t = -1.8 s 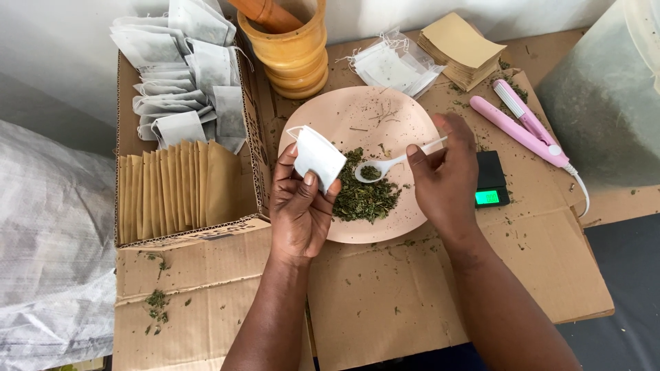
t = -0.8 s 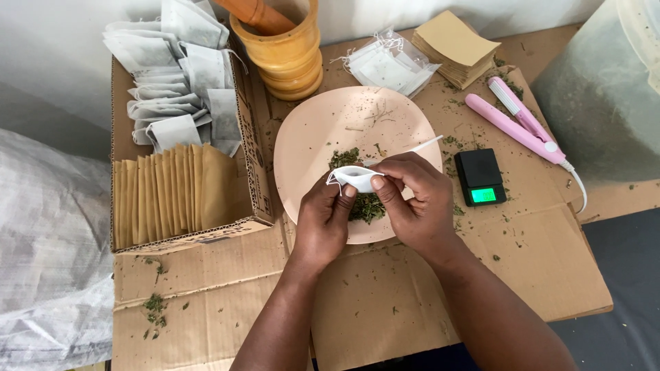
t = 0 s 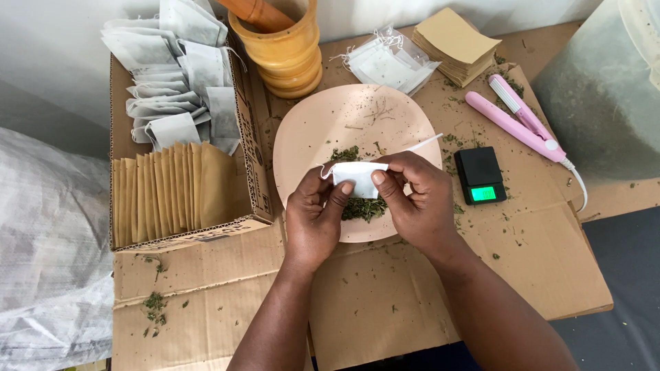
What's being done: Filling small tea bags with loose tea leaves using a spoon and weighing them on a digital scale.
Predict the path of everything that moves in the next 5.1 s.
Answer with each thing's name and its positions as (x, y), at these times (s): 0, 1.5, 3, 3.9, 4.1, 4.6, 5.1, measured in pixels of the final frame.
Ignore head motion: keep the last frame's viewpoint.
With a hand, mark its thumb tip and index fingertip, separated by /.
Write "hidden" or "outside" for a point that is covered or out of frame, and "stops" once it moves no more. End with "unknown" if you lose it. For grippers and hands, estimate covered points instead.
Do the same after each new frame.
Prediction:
white tea bag: (358, 178) (361, 179) (367, 173) (495, 150) (489, 154) (485, 157) (483, 158)
left hand: (349, 185)/(346, 164) (351, 184)/(330, 157) (364, 201)/(344, 161) (339, 179)/(333, 160) stops
right hand: (376, 171)/(375, 165) (378, 168)/(378, 165) (383, 166)/(380, 164) (510, 145)/(512, 141) (503, 150)/(503, 145) (500, 152)/(501, 146) (514, 150)/(512, 141)

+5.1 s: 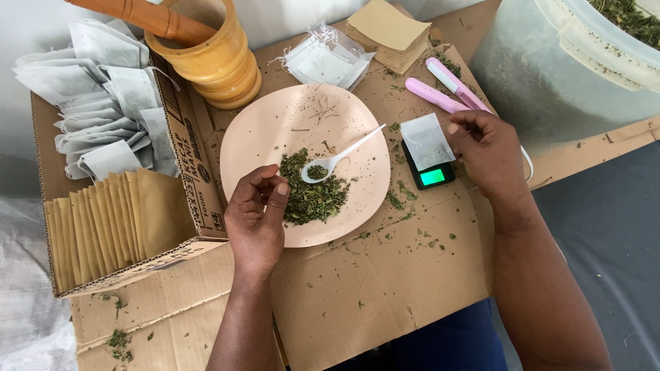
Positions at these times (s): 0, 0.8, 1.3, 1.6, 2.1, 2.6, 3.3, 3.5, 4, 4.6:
white tea bag: (427, 141) (427, 141) (427, 141) (427, 141) (427, 142) (426, 141) (292, 167) (280, 180) (266, 180) (281, 180)
white plastic spoon: (340, 156) (340, 156) (340, 156) (340, 156) (340, 156) (340, 156) (340, 156) (340, 156) (329, 160) (309, 148)
left hand: (283, 185)/(275, 168) (283, 185)/(275, 168) (282, 186)/(276, 168) (282, 185)/(276, 168) (282, 185)/(276, 168) (283, 185)/(275, 168) (308, 200)/(273, 159) (278, 183)/(272, 172) (259, 180)/(254, 172) (270, 181)/(268, 185)
right hand: (453, 129)/(450, 121) (462, 125)/(457, 119) (462, 126)/(457, 120) (457, 126)/(454, 121) (451, 126)/(449, 118) (440, 119)/(442, 104) (312, 162)/(309, 144) (300, 164)/(294, 144) (347, 160)/(339, 154) (333, 144)/(330, 137)

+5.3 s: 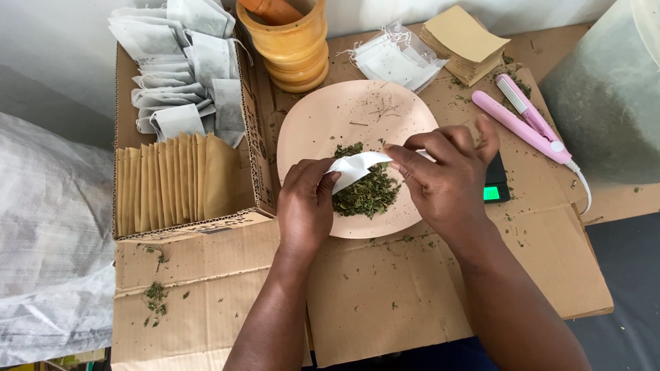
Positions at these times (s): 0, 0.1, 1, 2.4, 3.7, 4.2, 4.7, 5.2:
white tea bag: (348, 171) (350, 172) (351, 163) (363, 158) (358, 156) (351, 152) (318, 140) (312, 143)
white plastic spoon: (392, 157) (387, 159) (409, 146) (412, 143) (414, 137) (431, 127) (403, 147) (384, 157)
left hand: (336, 170)/(334, 163) (340, 170)/(338, 162) (349, 179)/(325, 143) (346, 177)/(335, 153) (342, 174)/(329, 149) (335, 173)/(319, 149) (325, 168)/(298, 137) (325, 170)/(306, 143)
right hand: (391, 156)/(390, 151) (388, 159)/(385, 155) (415, 144)/(414, 136) (423, 132)/(419, 132) (436, 125)/(429, 127) (456, 117)/(449, 118) (420, 132)/(430, 126) (409, 143)/(429, 123)

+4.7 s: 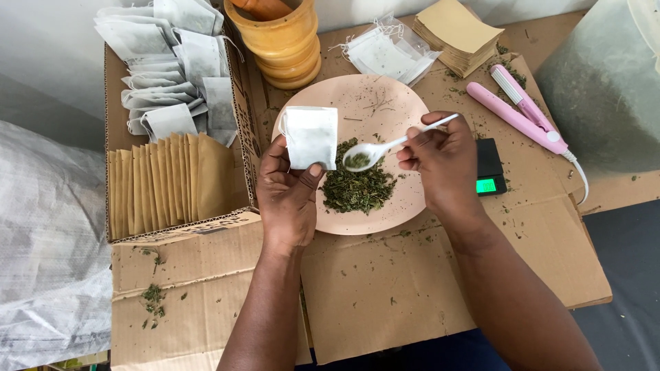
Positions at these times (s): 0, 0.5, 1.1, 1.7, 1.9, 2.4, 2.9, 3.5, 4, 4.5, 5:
white tea bag: (310, 137) (304, 141) (347, 155) (345, 165) (349, 165) (348, 169) (352, 166) (354, 164) (349, 172) (350, 171) (371, 152)
white plastic spoon: (396, 142) (377, 153) (414, 144) stops
left hand: (317, 166)/(289, 135) (318, 168)/(297, 141) (345, 179)/(334, 152) (344, 171)/(354, 153) (340, 172)/(345, 151) (345, 178)/(337, 152) (328, 171)/(324, 161) (333, 172)/(328, 172) (335, 171)/(312, 166) (343, 178)/(321, 150) (321, 170)/(318, 143)
right hand: (413, 127)/(423, 121) (403, 138)/(422, 117) (371, 166)/(363, 155) (365, 166)/(363, 164) (368, 164)/(368, 161) (372, 161)/(372, 160) (377, 156)/(374, 157) (379, 154)/(377, 154) (373, 161)/(371, 164) (371, 163)/(370, 167) (394, 150)/(389, 148)

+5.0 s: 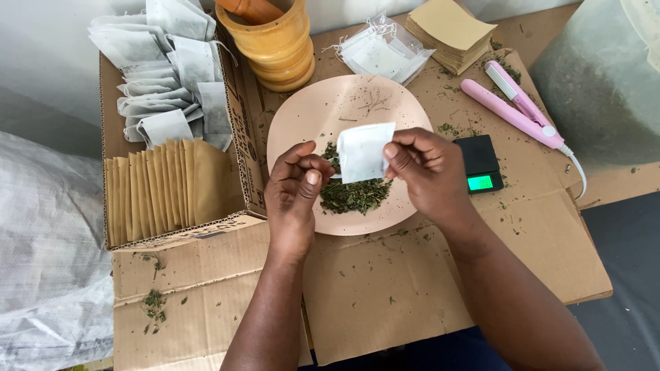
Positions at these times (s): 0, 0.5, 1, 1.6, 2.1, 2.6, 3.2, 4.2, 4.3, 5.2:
white tea bag: (365, 153) (480, 130) (490, 133) (383, 182) (365, 182) (354, 176) stops
left hand: (316, 172)/(312, 145) (323, 171)/(318, 150) (329, 172)/(326, 153) (359, 192)/(358, 171) (349, 179)/(350, 174) (339, 170)/(339, 167) (334, 169)/(332, 166) stops
right hand: (388, 149)/(383, 148) (502, 130)/(497, 125) (511, 133)/(505, 131) (405, 176)/(400, 169) (464, 145)/(451, 136) (510, 156)/(484, 152) (509, 151)/(486, 151) (506, 163)/(512, 146) stops

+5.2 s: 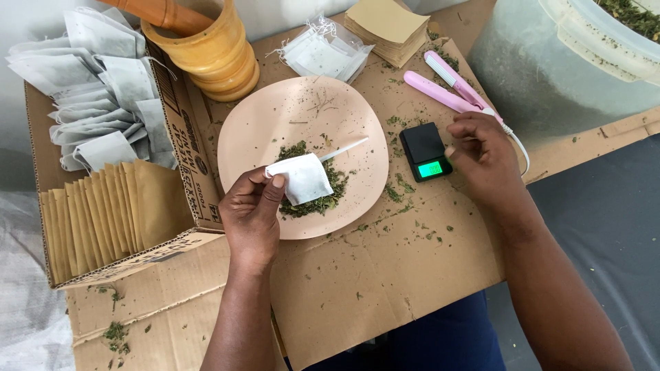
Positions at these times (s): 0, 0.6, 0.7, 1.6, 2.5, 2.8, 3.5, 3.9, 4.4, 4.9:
white tea bag: (302, 178) (310, 182) (310, 183) (442, 123) (427, 133) stops
left hand: (279, 174)/(277, 170) (294, 179)/(293, 175) (295, 179)/(295, 175) (291, 187)/(284, 159) stops
right hand: (451, 148)/(451, 128) (336, 190)/(332, 165) (330, 186)/(325, 169) (459, 130)/(462, 119) (452, 128)/(457, 119) (468, 123)/(465, 119) stops

